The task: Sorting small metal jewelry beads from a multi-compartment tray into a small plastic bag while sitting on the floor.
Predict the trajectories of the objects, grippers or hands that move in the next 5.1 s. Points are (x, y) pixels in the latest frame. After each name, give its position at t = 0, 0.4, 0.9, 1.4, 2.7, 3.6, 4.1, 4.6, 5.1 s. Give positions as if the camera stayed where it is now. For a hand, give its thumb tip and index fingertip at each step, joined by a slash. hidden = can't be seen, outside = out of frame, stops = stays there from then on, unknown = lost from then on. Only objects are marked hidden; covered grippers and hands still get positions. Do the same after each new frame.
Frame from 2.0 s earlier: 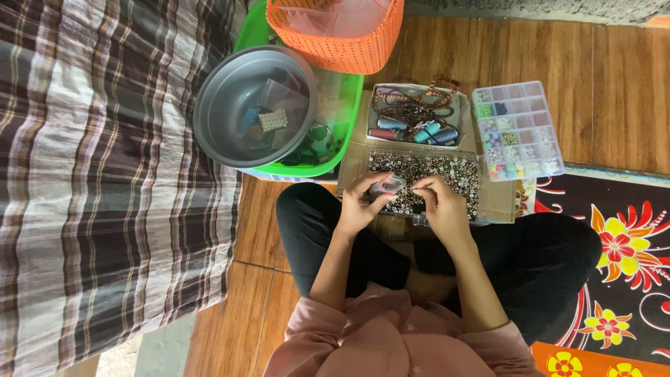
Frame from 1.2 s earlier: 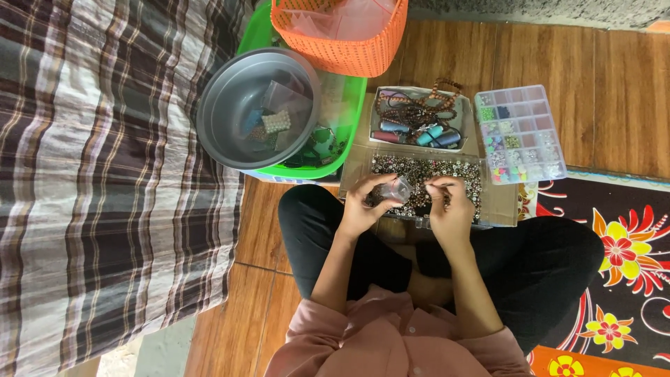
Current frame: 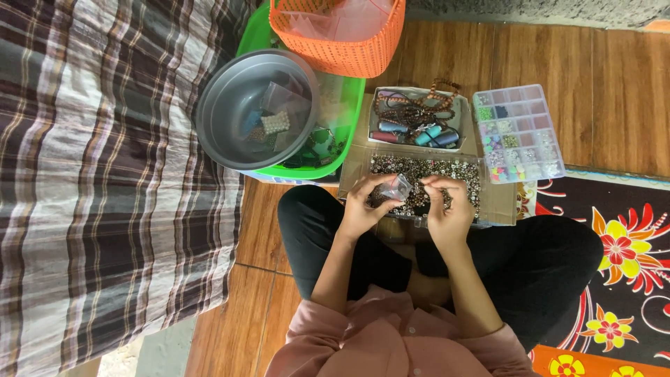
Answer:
right hand: (428, 182)/(430, 184) (413, 188)/(416, 189) (426, 183)/(428, 187) (423, 191)/(427, 191) (415, 196)/(418, 194) (431, 184)/(437, 185) (419, 198)/(422, 196) (410, 184)/(414, 185) (416, 196)/(419, 193)

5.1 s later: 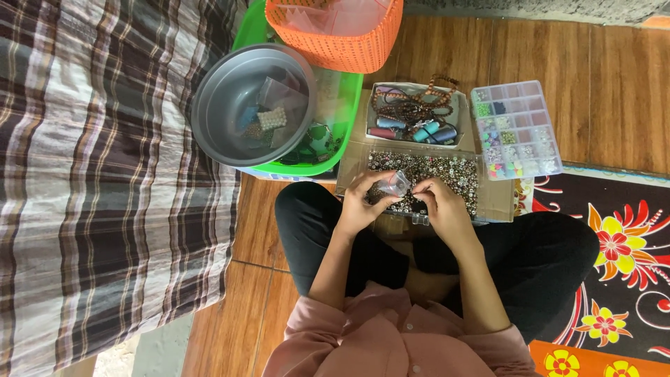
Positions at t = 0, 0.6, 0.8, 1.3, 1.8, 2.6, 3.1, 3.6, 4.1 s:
right hand: (416, 192)/(418, 189) (420, 181)/(421, 184) (426, 177)/(431, 178) (417, 194)/(420, 192) (420, 182)/(422, 184) (419, 186)/(422, 187) (422, 180)/(427, 180) (418, 188)/(422, 188) (427, 180)/(432, 180)

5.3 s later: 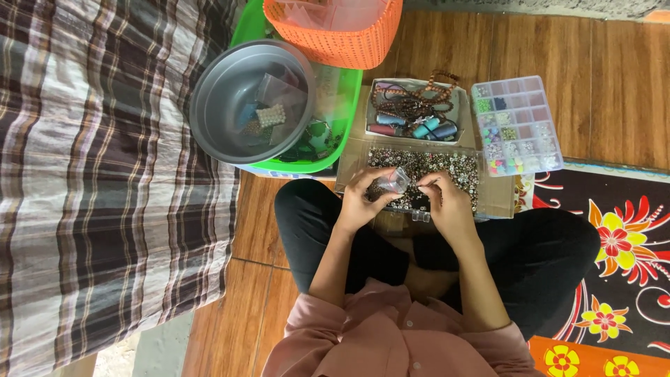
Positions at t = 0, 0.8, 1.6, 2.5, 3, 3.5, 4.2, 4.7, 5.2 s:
small clear plastic zip bag: (392, 182) (393, 182) (393, 183) (393, 183) (393, 183) (373, 175) (377, 175) stops
left hand: (400, 197)/(394, 170) (400, 197)/(394, 171) (403, 197)/(396, 170) (402, 198)/(395, 172) (402, 198)/(395, 172) (380, 180)/(379, 164) (387, 186)/(383, 169) stops
right hand: (422, 185)/(425, 184) (422, 177)/(423, 180) (424, 183)/(424, 185) (412, 186)/(415, 185) (428, 177)/(428, 179) (430, 179)/(432, 182) (406, 187)/(411, 187) stops

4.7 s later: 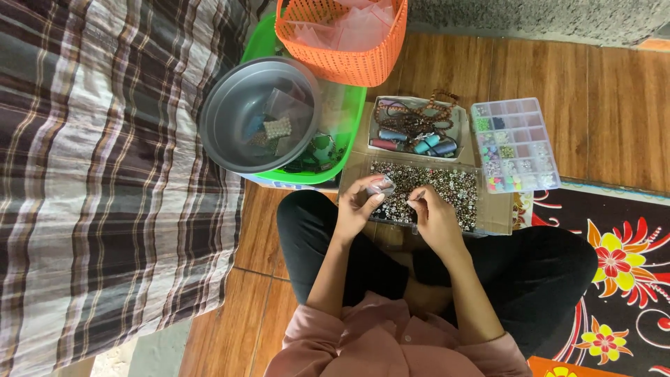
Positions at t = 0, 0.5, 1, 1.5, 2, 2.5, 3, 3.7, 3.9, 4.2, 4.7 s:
small clear plastic zip bag: (380, 187) (379, 189) (385, 193) (399, 213) (424, 238) (425, 279) (423, 295) (428, 272) (423, 254) (417, 238) (383, 236)
left hand: (387, 197)/(384, 179) (387, 196)/(385, 179) (390, 204)/(385, 184) (381, 206)/(393, 177) (443, 261)/(433, 212) (435, 280)/(451, 280) (431, 293)/(448, 304) (432, 264)/(441, 263) (435, 261)/(436, 253) (426, 248)/(423, 244) (375, 224)/(411, 233)
right hand: (408, 200)/(413, 199) (408, 201)/(412, 200) (404, 186)/(408, 188) (424, 239)/(421, 215) (429, 264)/(430, 241) (425, 295)/(421, 279) (421, 301)/(420, 285) (440, 273)/(439, 267) (433, 259)/(435, 253) (429, 249)/(430, 230) (424, 236)/(413, 232)

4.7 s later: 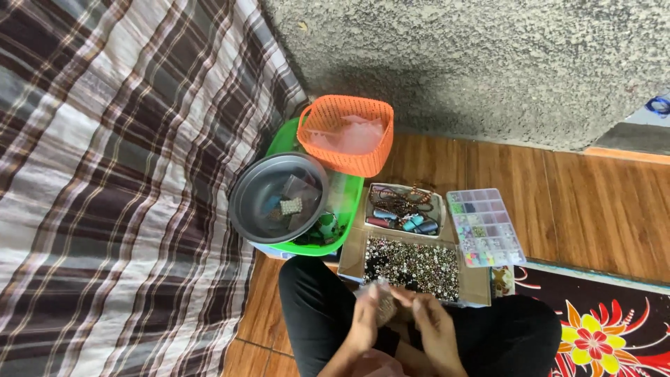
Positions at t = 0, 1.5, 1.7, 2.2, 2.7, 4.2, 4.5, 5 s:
small clear plastic zip bag: (379, 299) (377, 263) (378, 260) (378, 258) (378, 259) (379, 252) stops
left hand: (373, 288)/(403, 299) (397, 263)/(384, 263) (398, 259)/(384, 258) (398, 259)/(384, 257) (399, 259)/(384, 257) (387, 257)/(383, 244) (393, 265)/(386, 247) (391, 263)/(386, 249)
right hand: (417, 305)/(407, 302) (396, 267)/(399, 269) (396, 264)/(399, 265) (405, 257)/(404, 258) (409, 248)/(412, 247) (393, 265)/(396, 264) (393, 266)/(397, 264) (397, 263)/(402, 262)

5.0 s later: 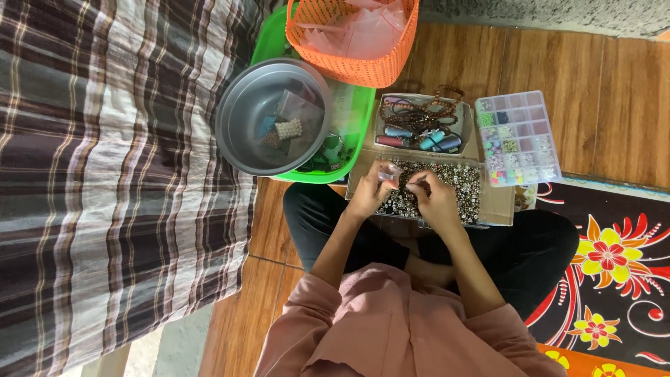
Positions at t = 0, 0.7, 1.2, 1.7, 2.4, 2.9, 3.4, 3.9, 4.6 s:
small clear plastic zip bag: (389, 175) (389, 174) (388, 174) (389, 176) (394, 180) (393, 179) (395, 183) (396, 180) (403, 184)
left hand: (399, 185)/(393, 169) (403, 187)/(392, 167) (401, 187)/(391, 168) (401, 187)/(392, 168) (409, 196)/(397, 169) (407, 195)/(396, 170) (410, 199)/(397, 173) (408, 194)/(397, 172) (416, 201)/(405, 177)
right hand: (406, 184)/(411, 183) (410, 184)/(416, 182) (401, 194)/(402, 192) (407, 188)/(411, 187) (408, 188)/(410, 187) (406, 192)/(406, 192) (414, 179)/(418, 179) (404, 192)/(408, 188) (419, 177)/(422, 178)

